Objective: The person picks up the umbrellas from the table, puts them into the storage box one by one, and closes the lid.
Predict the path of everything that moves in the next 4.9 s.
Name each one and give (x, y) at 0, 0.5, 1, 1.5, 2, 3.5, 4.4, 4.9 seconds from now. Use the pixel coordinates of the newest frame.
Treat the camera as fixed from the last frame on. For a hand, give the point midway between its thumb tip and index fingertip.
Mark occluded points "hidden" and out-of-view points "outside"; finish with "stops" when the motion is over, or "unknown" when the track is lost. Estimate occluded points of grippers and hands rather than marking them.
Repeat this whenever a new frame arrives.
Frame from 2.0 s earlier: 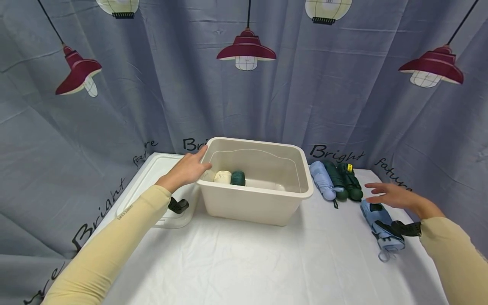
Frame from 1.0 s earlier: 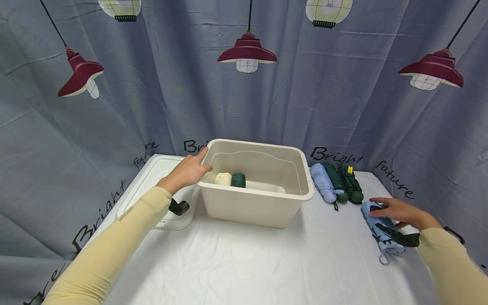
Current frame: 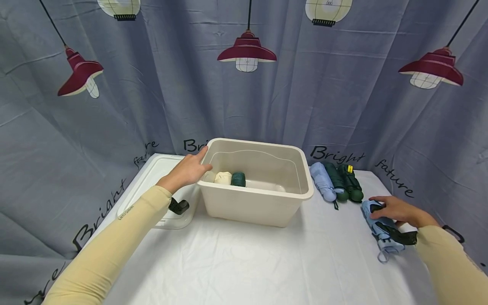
light blue folded umbrella with black patches: (382, 227) (378, 221) (372, 213) (366, 203) (356, 190) (325, 161) (291, 157) (276, 164)
right hand: (377, 207) (374, 202) (370, 194) (364, 183) (353, 171) (324, 140) (290, 140) (275, 148)

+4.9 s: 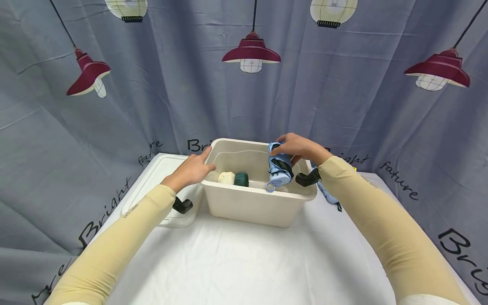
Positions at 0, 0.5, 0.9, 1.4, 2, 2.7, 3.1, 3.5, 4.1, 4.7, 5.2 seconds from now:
light blue folded umbrella with black patches: (280, 164) (271, 171) (266, 176) (262, 180) (258, 181) stops
right hand: (279, 149) (270, 162) (266, 167) (262, 177) (258, 178) (260, 181) (261, 177) (263, 180) (260, 180) (260, 181) (264, 175)

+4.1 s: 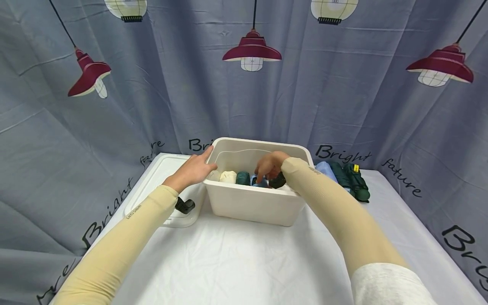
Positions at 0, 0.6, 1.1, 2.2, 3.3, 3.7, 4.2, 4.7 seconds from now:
right hand: (262, 179) (261, 179) (266, 174) (287, 154) (325, 149) (328, 156) (330, 163) (330, 168)

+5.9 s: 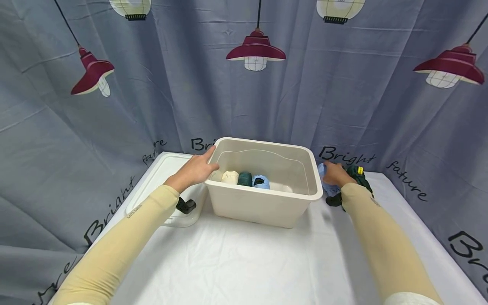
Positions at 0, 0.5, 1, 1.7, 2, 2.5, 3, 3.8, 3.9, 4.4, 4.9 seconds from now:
periwinkle blue folded umbrella: (328, 181) (327, 181) (327, 182) (327, 179) (328, 175) (329, 169) (328, 162) (314, 160) (312, 160) (299, 162) (287, 167)
right hand: (332, 171) (329, 172) (331, 172) (334, 168) (335, 163) (336, 156) (335, 147) (318, 144) (315, 145) (299, 149) (287, 156)

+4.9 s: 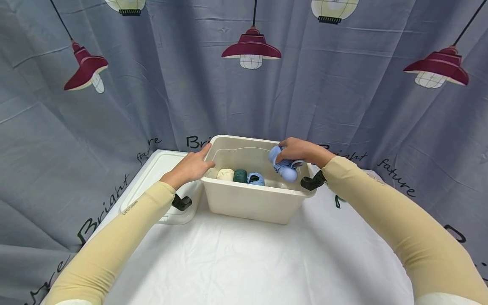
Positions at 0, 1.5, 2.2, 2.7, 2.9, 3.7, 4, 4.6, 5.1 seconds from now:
periwinkle blue folded umbrella: (283, 164) hidden (271, 180) stops

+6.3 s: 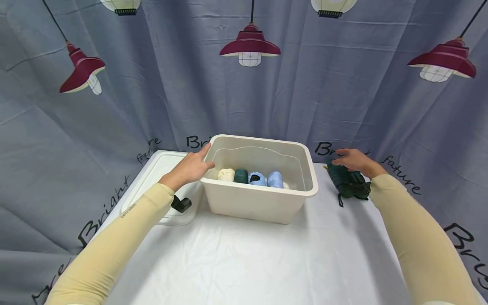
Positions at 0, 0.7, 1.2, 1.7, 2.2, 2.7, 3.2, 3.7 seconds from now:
dark green folded umbrella: (339, 179) (337, 177) (334, 177) (330, 177) (328, 179) (329, 180) (331, 175) (332, 169)
right hand: (340, 157) (343, 166) (342, 167) (339, 169) (338, 170) (340, 169) (340, 162) (339, 155)

